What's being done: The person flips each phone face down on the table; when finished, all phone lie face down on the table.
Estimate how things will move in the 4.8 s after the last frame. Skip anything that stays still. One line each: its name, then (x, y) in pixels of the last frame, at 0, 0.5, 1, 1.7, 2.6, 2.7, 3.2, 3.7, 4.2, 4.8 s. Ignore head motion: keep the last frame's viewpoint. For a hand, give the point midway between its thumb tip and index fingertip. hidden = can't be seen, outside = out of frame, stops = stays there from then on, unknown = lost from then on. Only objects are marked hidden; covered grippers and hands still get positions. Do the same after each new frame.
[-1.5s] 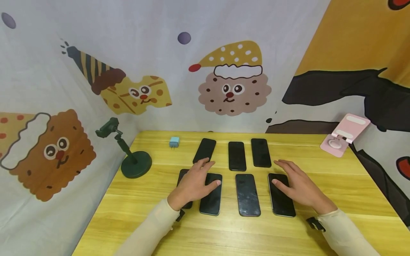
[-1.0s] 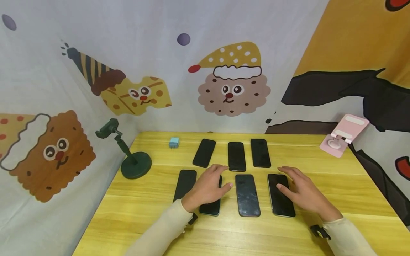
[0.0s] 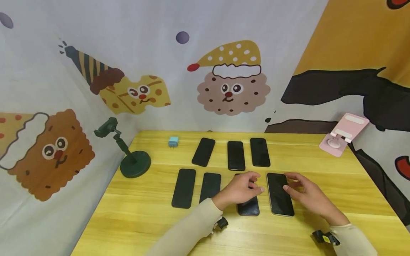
white smartphone: (280, 194) (280, 194) (279, 192) (275, 190) (283, 189) (283, 188) (282, 186) (282, 190) (282, 192) (282, 193)
left hand: (263, 184) (273, 188) (274, 185) (273, 182) (278, 184) (276, 184) (275, 182) (278, 183) (279, 189) (275, 186)

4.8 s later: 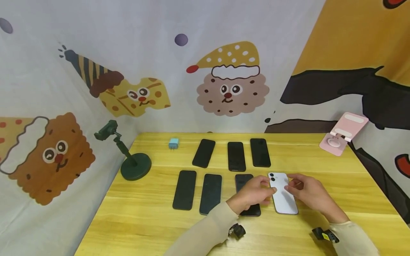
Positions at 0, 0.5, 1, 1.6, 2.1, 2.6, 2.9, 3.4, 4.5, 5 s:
left hand: (276, 186) (255, 185) (239, 188) (238, 185) (234, 180) (238, 179) (247, 181) (251, 184) (242, 183) (243, 185)
right hand: (288, 183) (270, 179) (254, 184) (253, 188) (252, 186) (248, 186) (247, 182) (249, 180) (256, 180) (257, 185)

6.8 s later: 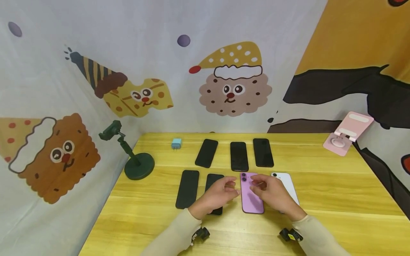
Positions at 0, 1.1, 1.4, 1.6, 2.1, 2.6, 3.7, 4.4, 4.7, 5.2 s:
teal blue smartphone: (214, 194) (214, 194) (214, 194) (214, 194) (213, 192) (215, 190) (222, 189) stops
left hand: (240, 186) (211, 182) (212, 180) (211, 179) (207, 178) (214, 179) (218, 183) (214, 177) stops
right hand: (252, 184) (223, 182) (223, 184) (222, 184) (220, 184) (220, 183) (226, 178) (226, 176) (227, 178) (228, 180)

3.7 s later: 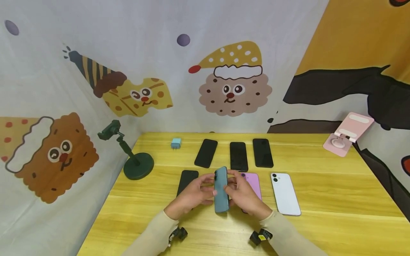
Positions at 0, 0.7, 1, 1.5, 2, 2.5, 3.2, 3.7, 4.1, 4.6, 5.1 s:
left hand: (217, 183) (213, 178) (212, 177) (214, 178) (215, 180) (216, 183) (214, 183) (207, 181) (196, 182) (185, 179) (183, 179)
right hand: (225, 179) (226, 177) (226, 178) (228, 181) (228, 183) (226, 184) (227, 182) (216, 179) (206, 179) (198, 181) (195, 183)

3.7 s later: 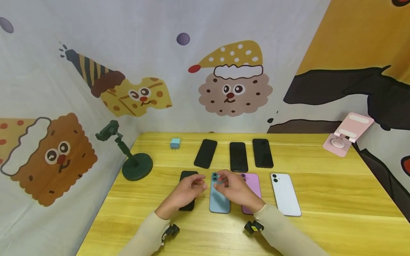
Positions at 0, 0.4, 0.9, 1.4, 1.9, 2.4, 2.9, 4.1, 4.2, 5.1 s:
black smartphone: (187, 191) (187, 191) (187, 191) (186, 191) (185, 191) (186, 189) (192, 189) (195, 189) (195, 188) (190, 188)
left hand: (207, 182) (195, 183) (185, 180) (182, 180) (179, 179) (184, 178) (193, 179) (190, 180) (189, 179) (185, 177)
right hand: (216, 180) (206, 180) (198, 182) (195, 184) (194, 183) (192, 184) (196, 176) (201, 177) stops

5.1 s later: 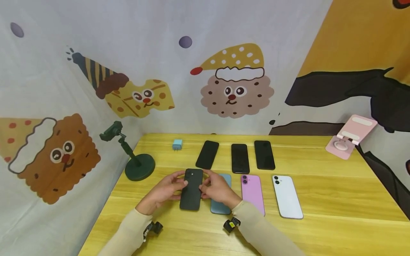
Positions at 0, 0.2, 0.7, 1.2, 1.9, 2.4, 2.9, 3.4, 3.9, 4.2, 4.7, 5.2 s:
left hand: (187, 177) (187, 178) (186, 179) (188, 176) (197, 155) (200, 151) (202, 149) (200, 150) (201, 151) (202, 149) (210, 151) (204, 147)
right hand: (201, 178) (201, 179) (200, 181) (202, 178) (209, 161) (216, 152) (216, 150) (214, 151) (213, 152) (212, 151) (210, 150) (213, 146)

